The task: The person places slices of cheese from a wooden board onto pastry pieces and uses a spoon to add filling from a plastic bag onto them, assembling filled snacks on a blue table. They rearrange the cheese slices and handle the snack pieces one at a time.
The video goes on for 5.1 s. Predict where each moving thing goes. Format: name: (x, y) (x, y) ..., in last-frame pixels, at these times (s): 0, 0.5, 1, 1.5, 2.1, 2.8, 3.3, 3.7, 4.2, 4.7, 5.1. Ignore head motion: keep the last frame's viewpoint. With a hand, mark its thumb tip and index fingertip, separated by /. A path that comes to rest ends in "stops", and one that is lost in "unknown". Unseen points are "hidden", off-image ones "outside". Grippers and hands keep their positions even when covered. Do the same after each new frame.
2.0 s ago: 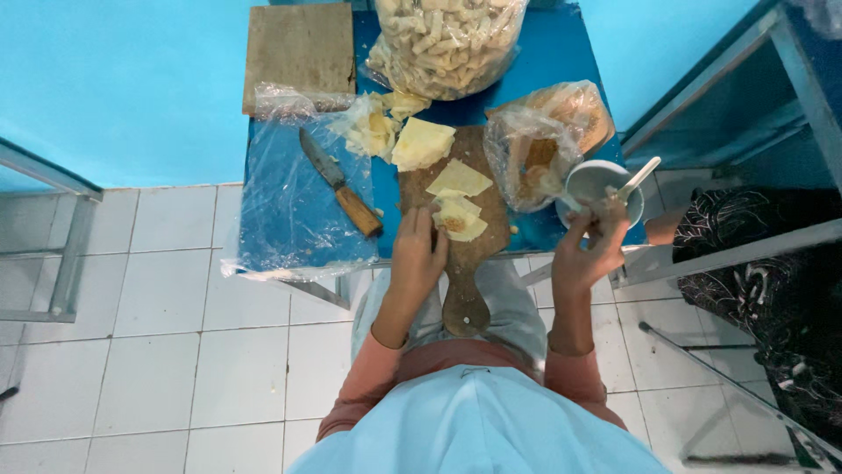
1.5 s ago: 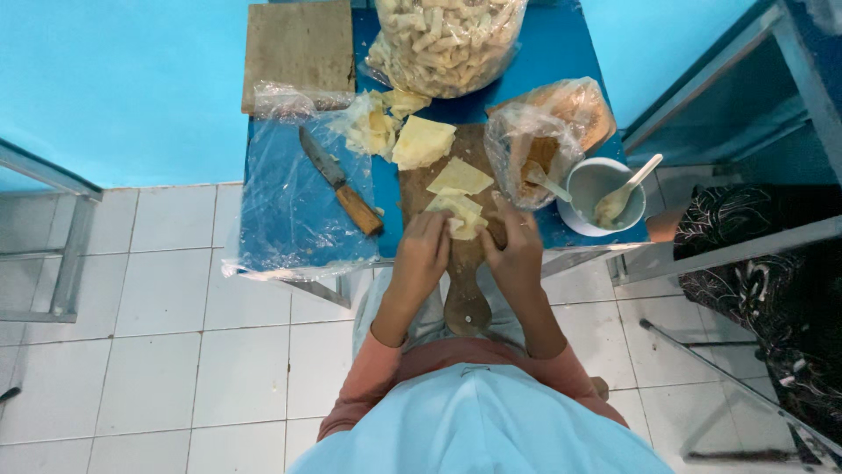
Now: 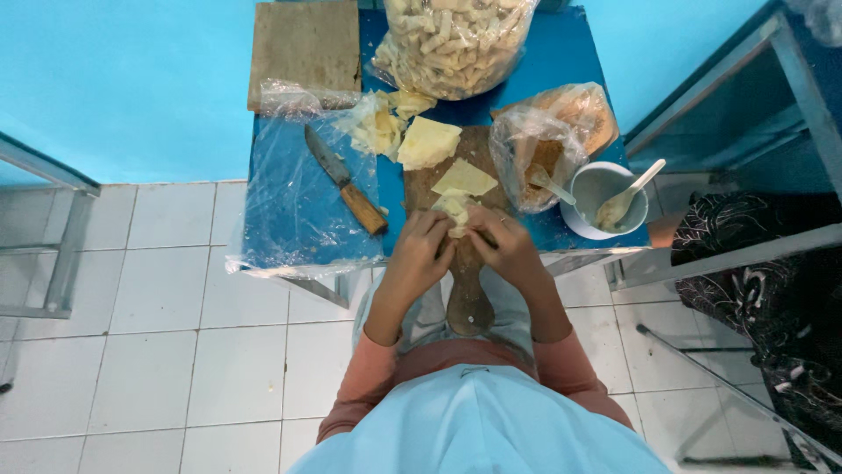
pale yellow pastry wrapper: (455, 217) (453, 212) (452, 219) (452, 218) (448, 208) (446, 201) (470, 192) (465, 202) hidden hidden hidden
pale yellow pastry wrapper: (454, 196) (454, 196) (454, 196) (454, 196) (454, 196) (454, 196) (454, 196) (448, 212) (457, 211) stops
left hand: (451, 243)/(451, 225) (449, 236)/(453, 226) (449, 232)/(448, 225) (450, 235)/(448, 227) (444, 225)/(443, 219) (437, 216)/(439, 205) (443, 219)/(432, 186) (453, 215)/(433, 180) (446, 213)/(429, 186) (448, 223)/(430, 199) (448, 228)/(437, 217)
right hand: (470, 233)/(469, 204) (466, 234)/(466, 212) (467, 228)/(462, 192) (467, 226)/(455, 191) (464, 220)/(453, 190) (455, 218)/(449, 199) (475, 194)/(492, 153) (472, 215)/(471, 164) (553, 4)/outside (554, 163)/(566, 123) (559, 176)/(567, 144)

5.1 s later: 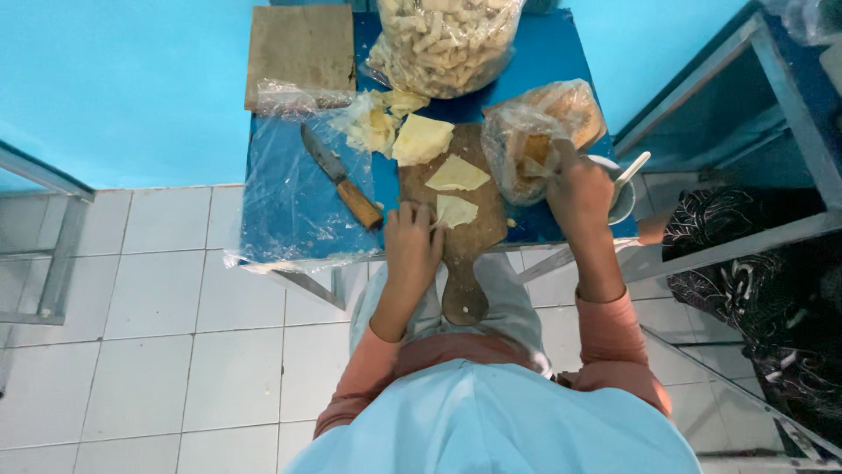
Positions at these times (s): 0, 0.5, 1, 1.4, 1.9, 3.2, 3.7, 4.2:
small translucent plastic spoon: (539, 169) (541, 166) (548, 169) (469, 210) (457, 219) (527, 179) stops
left hand: (443, 226)/(431, 216) (434, 210)/(423, 184) (429, 219)/(417, 176) (430, 219)/(397, 172) (428, 215)/(391, 170) (442, 220)/(425, 176) (442, 226)/(440, 216) (444, 237)/(442, 218)
right hand: (551, 174)/(558, 143) (560, 160)/(562, 132) (583, 162)/(598, 138) (503, 211)/(512, 197) (493, 243)/(485, 238) (459, 220)/(468, 189) (453, 228)/(455, 197) (458, 225)/(450, 196)

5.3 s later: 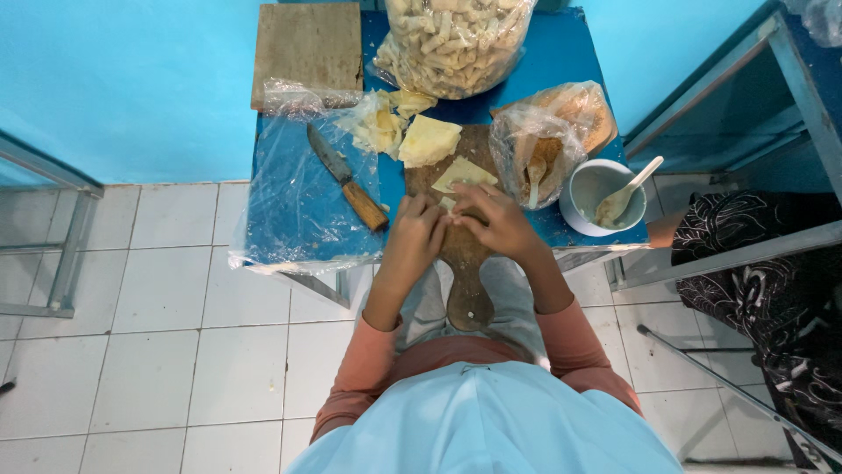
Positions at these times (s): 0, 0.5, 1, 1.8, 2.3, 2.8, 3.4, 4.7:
small translucent plastic spoon: (534, 182) (534, 182) (534, 182) (534, 182) (534, 182) (534, 182) (533, 179) (550, 173)
pale yellow pastry wrapper: (449, 207) (447, 204) (443, 194) (442, 184) (496, 148) hidden hidden hidden
left hand: (443, 222)/(442, 215) (441, 215)/(445, 205) (438, 208)/(439, 203) (433, 202)/(429, 177) (435, 199)/(412, 166) (440, 199)/(429, 174) (451, 189)/(432, 177) (447, 184)/(430, 171)
right hand: (460, 218)/(454, 184) (461, 208)/(441, 173) (448, 214)/(439, 180) (450, 196)/(443, 159) (507, 156)/(533, 121) unknown

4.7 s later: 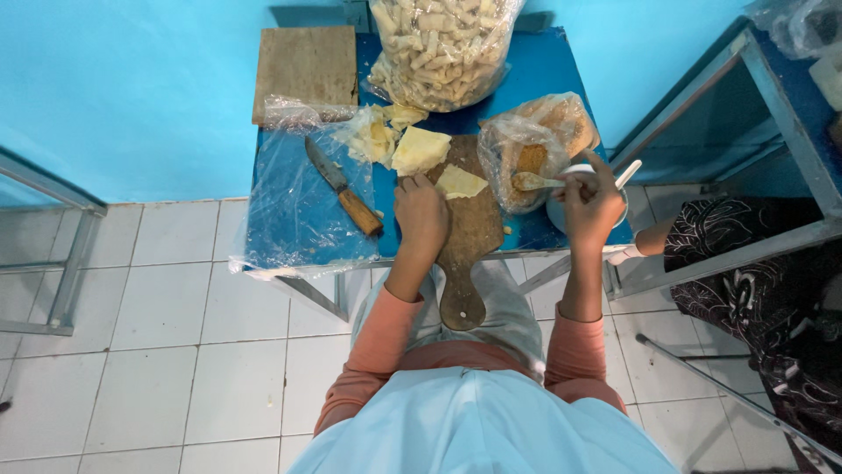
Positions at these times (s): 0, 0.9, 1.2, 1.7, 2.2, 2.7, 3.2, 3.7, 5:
small translucent plastic spoon: (539, 182) (492, 205) (466, 220) (451, 231) (487, 205) (540, 195) (508, 207) (463, 227) (542, 191)
pale yellow pastry wrapper: (459, 183) (451, 202) (438, 223) stops
left hand: (442, 196)/(425, 184) (435, 208)/(425, 195) (422, 233)/(411, 216) (416, 227)/(406, 210) (416, 225)/(413, 213) (422, 228)/(418, 215) (424, 229)/(414, 215) (423, 232)/(414, 214) (433, 236)/(435, 229)
right hand: (572, 176)/(586, 151) (533, 203)/(542, 183) (506, 220)/(515, 201) (492, 245)/(487, 236) (521, 227)/(523, 224) (566, 198)/(574, 183) (557, 208)/(566, 191) (505, 239)/(508, 231) (467, 232)/(472, 197)

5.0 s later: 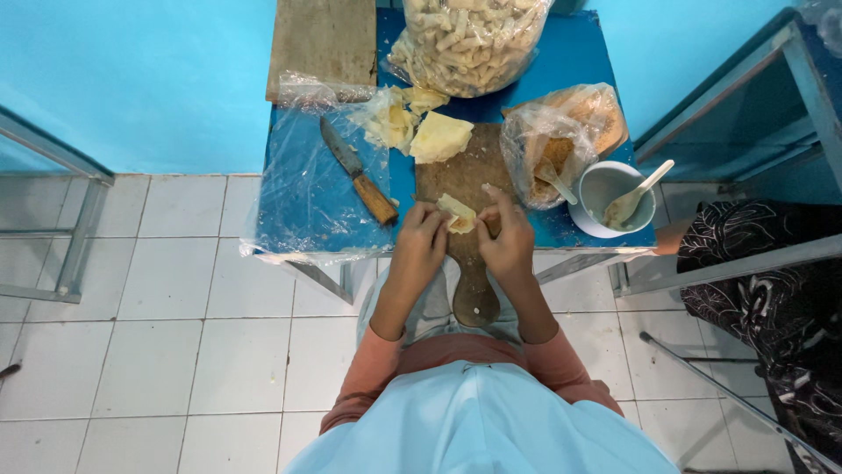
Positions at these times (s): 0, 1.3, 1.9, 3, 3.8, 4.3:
pale yellow pastry wrapper: (457, 215) (451, 211) (451, 208) (448, 205) (445, 201) (447, 189)
left hand: (444, 225)/(447, 218) (445, 237)/(448, 221) (444, 226)/(446, 220) (444, 219)/(445, 210) (435, 206)/(440, 194) (436, 206)/(436, 180)
right hand: (479, 222)/(486, 187) (467, 229)/(458, 207) (463, 223)/(457, 196) (458, 216)/(448, 175) (461, 213)/(450, 180) (455, 199)/(449, 158)

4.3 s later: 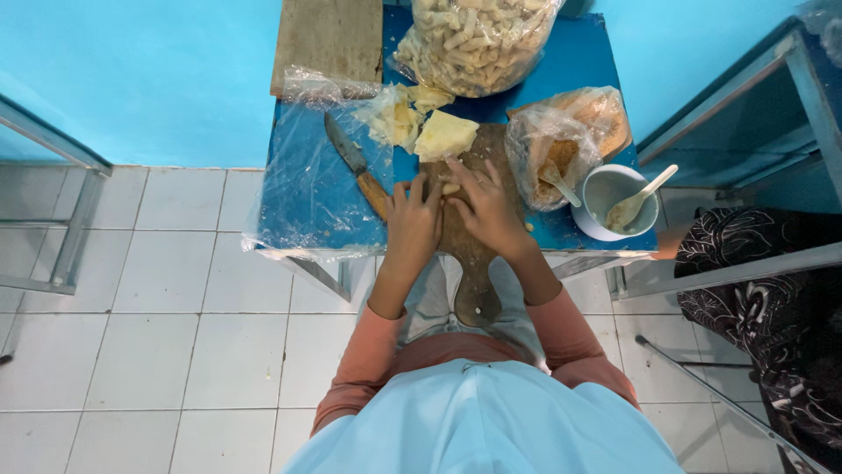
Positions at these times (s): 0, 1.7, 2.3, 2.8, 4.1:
pale yellow pastry wrapper: hidden hidden (437, 137) (462, 163) (475, 179)
left hand: (438, 205)/(437, 179) (491, 243)/(481, 214) unknown
right hand: (457, 199)/(452, 157) outside (458, 138)/(432, 109) (471, 161)/(460, 114) (480, 152)/(481, 111)

